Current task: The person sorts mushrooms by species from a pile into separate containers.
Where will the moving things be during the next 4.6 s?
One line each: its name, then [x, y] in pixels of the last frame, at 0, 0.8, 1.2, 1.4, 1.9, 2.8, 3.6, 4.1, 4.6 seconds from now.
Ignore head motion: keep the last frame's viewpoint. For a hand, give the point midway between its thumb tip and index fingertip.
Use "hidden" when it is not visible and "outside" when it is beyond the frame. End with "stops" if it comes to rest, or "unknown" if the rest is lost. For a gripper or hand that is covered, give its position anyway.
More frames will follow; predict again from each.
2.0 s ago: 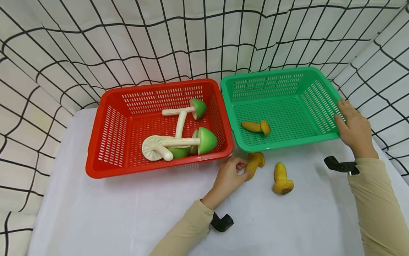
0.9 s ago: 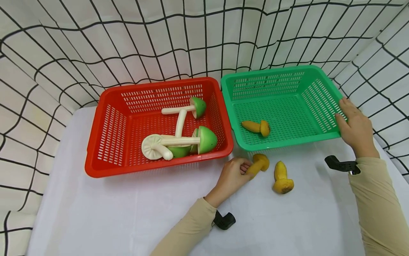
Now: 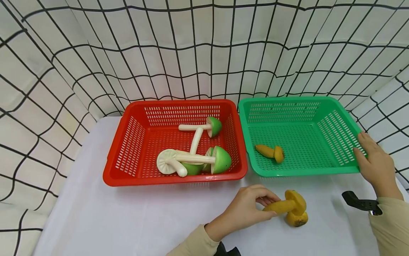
yellow toy mushroom: [288, 205] [292, 186] [289, 169] [285, 162] [283, 156] [285, 150] [283, 155] [283, 162] [276, 162]
left hand: [269, 206] [273, 190] [270, 175] [268, 170] [266, 162] [271, 155] [268, 159] stops

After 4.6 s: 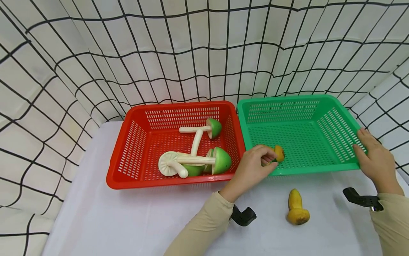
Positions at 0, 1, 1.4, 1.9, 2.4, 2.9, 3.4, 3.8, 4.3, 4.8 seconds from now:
yellow toy mushroom: [276, 160] [263, 161] stops
left hand: [268, 161] [284, 190] [290, 204] [291, 208] stops

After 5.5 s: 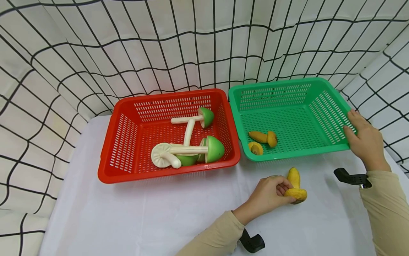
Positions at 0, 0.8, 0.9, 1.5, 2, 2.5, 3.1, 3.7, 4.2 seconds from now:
yellow toy mushroom with brown-tipped cap: [295, 188] [301, 180] [300, 178] [284, 144] [275, 139] [273, 138] [274, 140] [273, 140] [273, 144]
left hand: [284, 194] [288, 187] [287, 186] [272, 155] [265, 147] [264, 147] [266, 151] [266, 149] [269, 147]

